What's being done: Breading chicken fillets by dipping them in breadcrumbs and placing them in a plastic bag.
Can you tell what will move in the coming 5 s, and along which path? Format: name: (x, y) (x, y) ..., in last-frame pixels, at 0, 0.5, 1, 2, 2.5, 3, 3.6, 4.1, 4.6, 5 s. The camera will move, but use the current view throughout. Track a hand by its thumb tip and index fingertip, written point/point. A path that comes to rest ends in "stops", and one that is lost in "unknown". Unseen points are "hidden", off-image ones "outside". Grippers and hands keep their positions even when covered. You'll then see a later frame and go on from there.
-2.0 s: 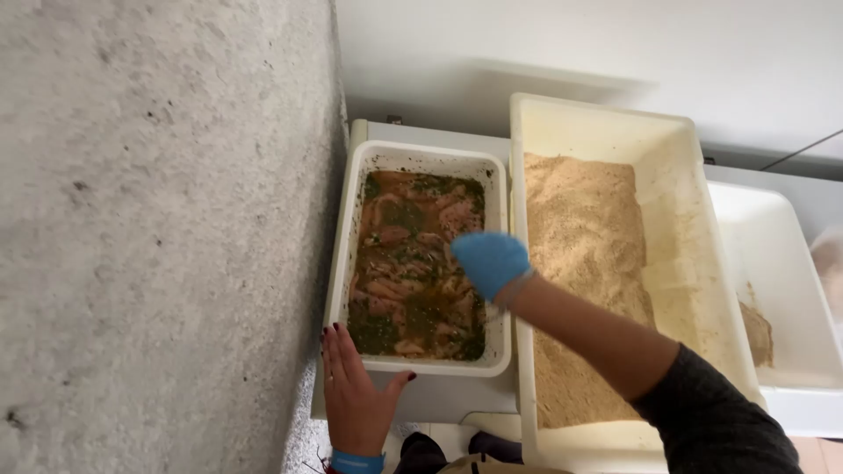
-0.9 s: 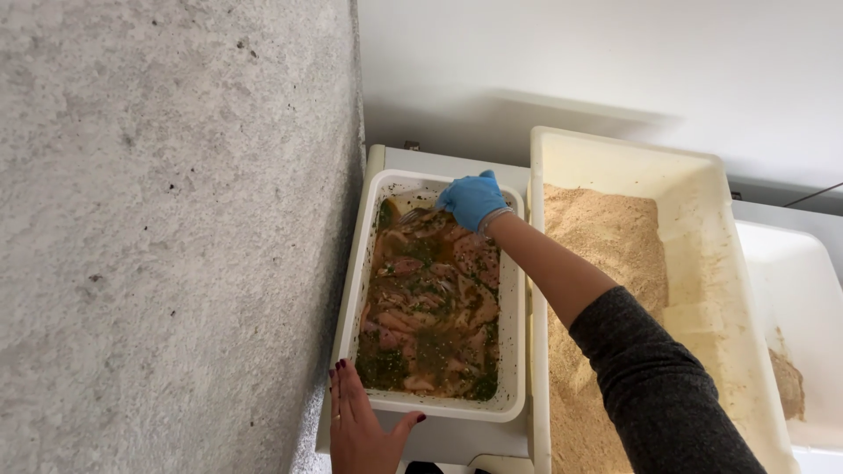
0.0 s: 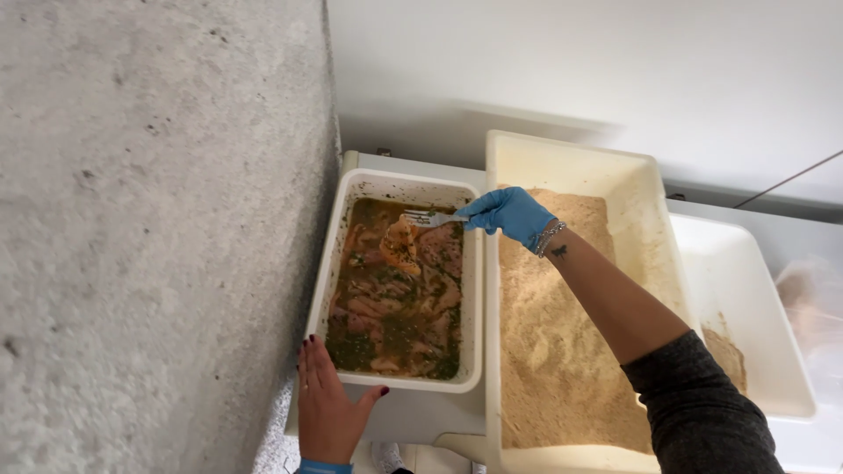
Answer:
metal fork: (441, 217) (484, 261) (548, 242) (603, 340) (587, 270) (569, 257) (571, 322) (463, 328) (451, 366) (451, 366)
chicken fillet: (400, 245) (462, 293) (517, 283) (600, 338) (579, 292) (557, 271) (556, 288) stops
left hand: (385, 386)/(313, 332) (433, 423)/(347, 387) (446, 449)/(367, 419) (489, 424)/(435, 371) (480, 413)/(428, 361) (467, 408)/(414, 359) (455, 415)/(405, 367) (443, 407)/(395, 362) (515, 465)/(488, 385) (508, 462)/(493, 395)
right hand: (475, 219)/(468, 215) (514, 262)/(503, 254) (580, 247)/(568, 240) (625, 346)/(619, 346) (608, 281)/(611, 275) (590, 267)/(587, 266) (603, 325)/(597, 328) (480, 363)/(479, 355) (538, 379)/(558, 326) (511, 382)/(503, 354)

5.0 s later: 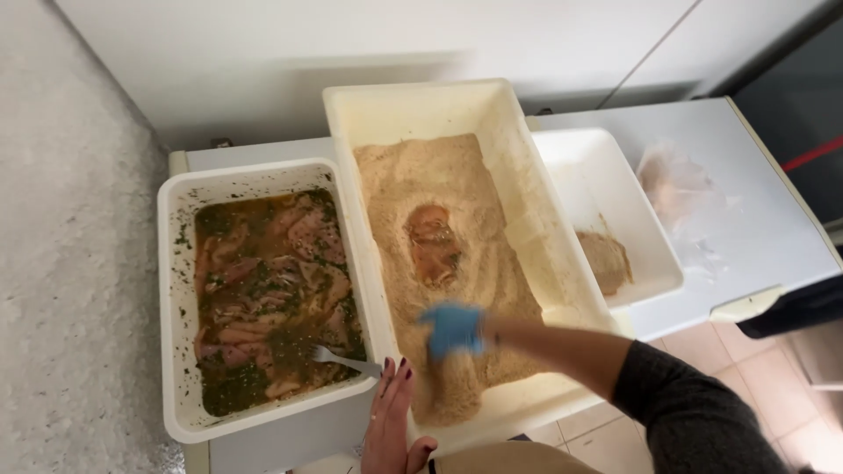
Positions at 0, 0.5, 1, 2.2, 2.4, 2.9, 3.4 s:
chicken fillet: (432, 244) (444, 254) (453, 262) (454, 235) (466, 237) (458, 269) (458, 269)
left hand: (430, 438)/(405, 373) (416, 417)/(399, 377) (394, 397)/(396, 390) (425, 442)/(401, 402) (433, 436)/(399, 383) (437, 429)/(406, 376) (434, 424)/(406, 374)
right hand: (433, 343)/(422, 317) (429, 245)/(432, 232) (416, 244)/(428, 241) (448, 214)/(441, 190) (468, 242)/(452, 221) (456, 304)/(444, 256) (454, 273)/(447, 231)

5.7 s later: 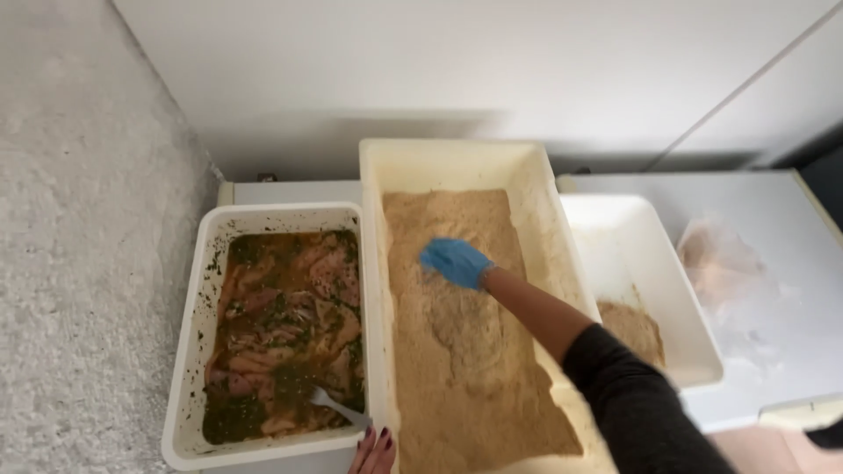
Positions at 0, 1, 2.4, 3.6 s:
chicken fillet: (466, 329) hidden (468, 333) (443, 300)
left hand: (381, 468)/(382, 444) outside/(374, 455) outside/(367, 453) outside/(372, 448)
right hand: (423, 261)/(425, 258) (453, 417)/(460, 415) (500, 370)/(454, 374) (459, 396)/(482, 343)

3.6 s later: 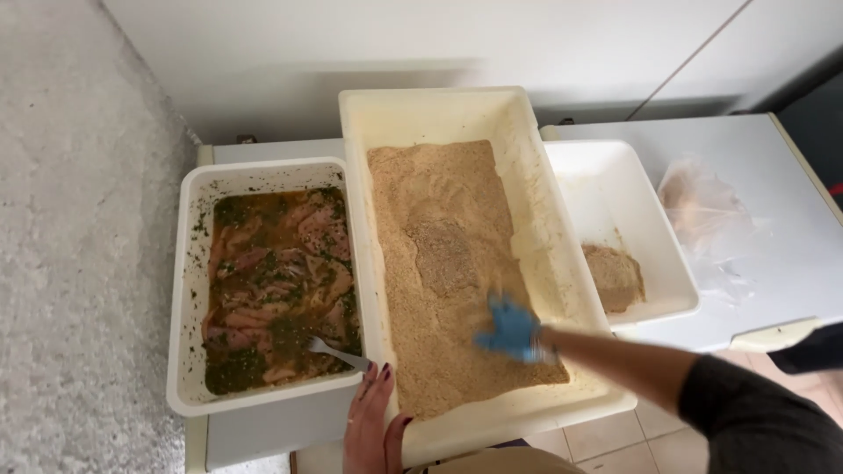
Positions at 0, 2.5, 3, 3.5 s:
right hand: (465, 332)/(483, 286) (432, 287)/(443, 287) (402, 240)/(421, 247) (425, 208)/(439, 195)

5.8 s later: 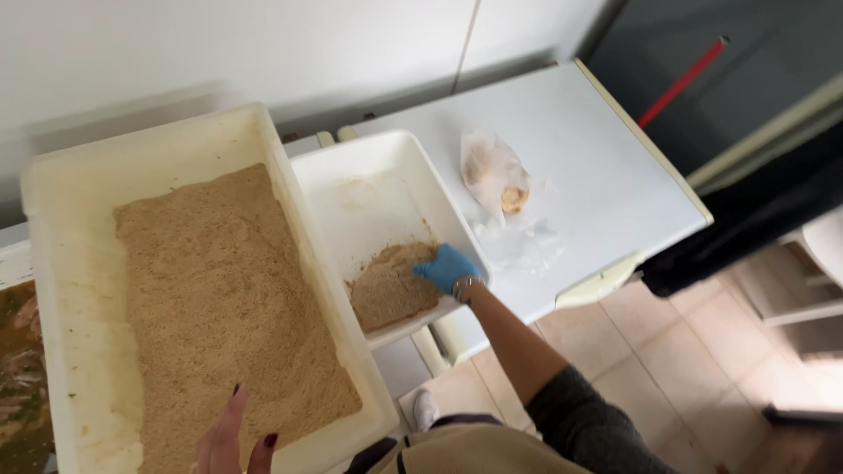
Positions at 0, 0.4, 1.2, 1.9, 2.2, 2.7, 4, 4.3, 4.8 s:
chicken fillet: (395, 282) (393, 284) (412, 284) (527, 210) (503, 204) (493, 216) hidden (482, 178) (484, 203)
clear plastic bag: (504, 198) (504, 198) (502, 220) (484, 242) (485, 246) (487, 237) (464, 197) (481, 207) (491, 205)
left hand: (260, 436)/(235, 392) (236, 429)/(212, 381) (499, 222)/(507, 222) (463, 197)/(497, 169) (465, 198)/(494, 164) (505, 187)/(529, 166) (486, 153)/(488, 147) (484, 158)/(487, 152) (487, 170)/(491, 164)
right hand: (413, 265)/(434, 256) (400, 290)/(431, 257) (416, 288)/(417, 267) (531, 210)/(536, 184) (509, 205)/(518, 187) (510, 181)/(511, 180) (460, 163)/(461, 151) (481, 182)/(486, 177) (429, 268)/(431, 248)

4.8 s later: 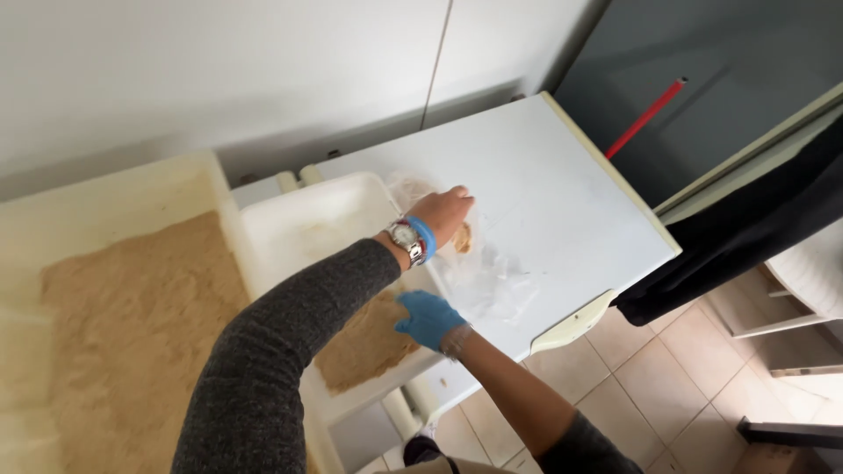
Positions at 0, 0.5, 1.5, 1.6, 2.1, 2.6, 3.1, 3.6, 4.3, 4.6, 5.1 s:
breaded chicken fillet: (366, 342) (363, 344) (343, 362) (360, 344) (484, 314) (484, 251) (449, 247) (444, 224) (456, 233) (462, 238) (462, 238)
clear plastic bag: (464, 248) (455, 251) (455, 251) (455, 251) (442, 245) (468, 275) (457, 253) (447, 255) (443, 258) (473, 248) (461, 273)
left hand: (456, 211)/(460, 204) (357, 247)/(376, 231) (320, 247)/(322, 240) (323, 239)/(321, 237) (430, 255)/(439, 250) (448, 229)/(475, 206) (471, 206)/(472, 200) (433, 212)/(454, 191) (433, 228)/(450, 204) (429, 227)/(441, 199) (367, 265)/(377, 236)
right hand: (399, 321)/(401, 297) (391, 349)/(398, 296) (372, 324)/(361, 289) (379, 311)/(368, 281) (488, 298)/(490, 264) (491, 245)/(503, 223) (450, 217)/(461, 215) (415, 229)/(410, 211) (423, 235)/(418, 221) (430, 303)/(431, 296) (410, 344)/(413, 326)

